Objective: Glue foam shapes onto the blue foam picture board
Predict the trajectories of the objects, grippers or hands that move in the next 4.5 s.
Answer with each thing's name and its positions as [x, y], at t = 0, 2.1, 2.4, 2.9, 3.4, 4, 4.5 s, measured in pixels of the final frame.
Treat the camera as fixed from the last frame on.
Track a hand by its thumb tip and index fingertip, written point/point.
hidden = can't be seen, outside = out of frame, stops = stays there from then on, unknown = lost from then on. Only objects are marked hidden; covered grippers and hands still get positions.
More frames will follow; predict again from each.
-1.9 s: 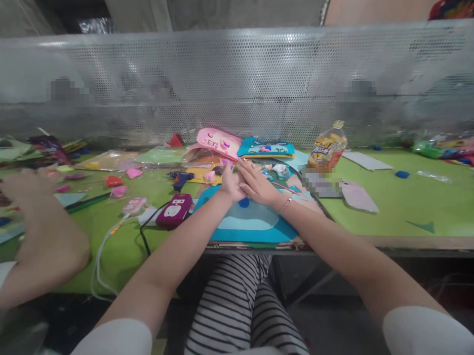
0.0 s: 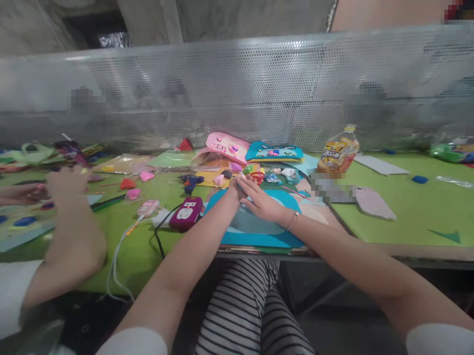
light blue lump of clay: hidden [262, 189] [254, 184] [262, 183] [269, 180] [273, 175] [272, 176]
right hand: [244, 199]/[235, 180] [248, 193]/[248, 192] [252, 186]/[250, 182] [260, 176]/[262, 178] [267, 173]/[270, 176] [267, 177]/[272, 175] [265, 179]/[270, 176]

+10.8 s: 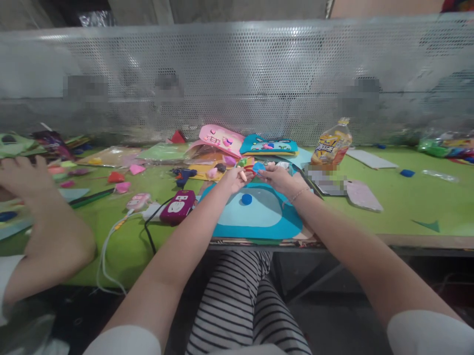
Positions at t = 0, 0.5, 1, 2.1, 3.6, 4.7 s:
light blue lump of clay: [258, 168] [259, 169] [262, 168] [261, 170] [252, 177] [253, 172]
left hand: [244, 170]/[248, 168] [247, 170]/[249, 169] [247, 170]/[249, 169] [247, 171]/[250, 168] [256, 172]/[248, 165] [257, 172]/[247, 167]

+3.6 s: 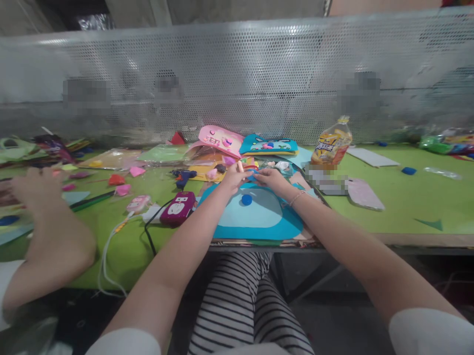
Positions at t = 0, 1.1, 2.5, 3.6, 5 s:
left hand: [256, 172]/[247, 166] [256, 172]/[247, 167] [256, 173]/[248, 167] [256, 170]/[249, 168] [247, 167]/[247, 170]
right hand: [251, 177]/[253, 178] [253, 173]/[253, 176] [253, 175]/[255, 171] [251, 180]/[250, 169] [255, 175]/[256, 173]

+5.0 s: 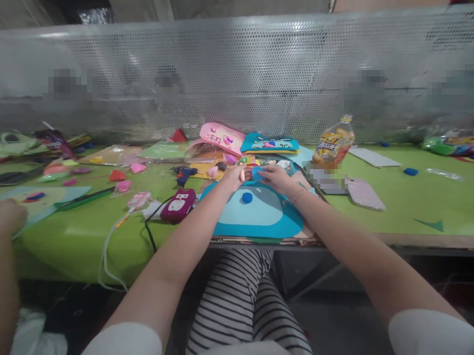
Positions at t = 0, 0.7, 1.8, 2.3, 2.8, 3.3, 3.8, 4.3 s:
left hand: [248, 165]/[248, 168] [253, 171]/[254, 169] stops

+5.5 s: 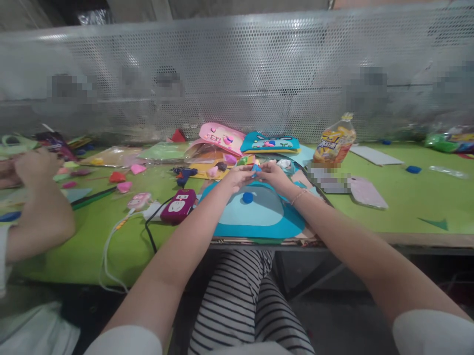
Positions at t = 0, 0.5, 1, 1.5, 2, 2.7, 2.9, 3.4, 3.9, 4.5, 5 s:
light blue lump of clay: [256, 169] [256, 171] [255, 171] [255, 169] [255, 169] [256, 168] [257, 168] [272, 159] [254, 168] stops
left hand: [256, 173]/[255, 168] [254, 171]/[254, 167] [252, 168]/[253, 167] [253, 168]/[252, 167] [253, 166]/[252, 167] [253, 169]/[253, 167] [254, 167]/[253, 167] [250, 166]/[248, 165] [250, 163]/[247, 164] [248, 161]/[249, 165] [252, 164]/[249, 164]
right hand: [253, 173]/[258, 170] [253, 173]/[259, 169] [254, 172]/[258, 167] [257, 170]/[258, 164] [258, 167]/[260, 165] [258, 164]/[260, 165] [258, 163]/[260, 167] [267, 157]/[269, 158] [256, 169]/[258, 163] [253, 180]/[244, 169] [253, 174]/[248, 164]

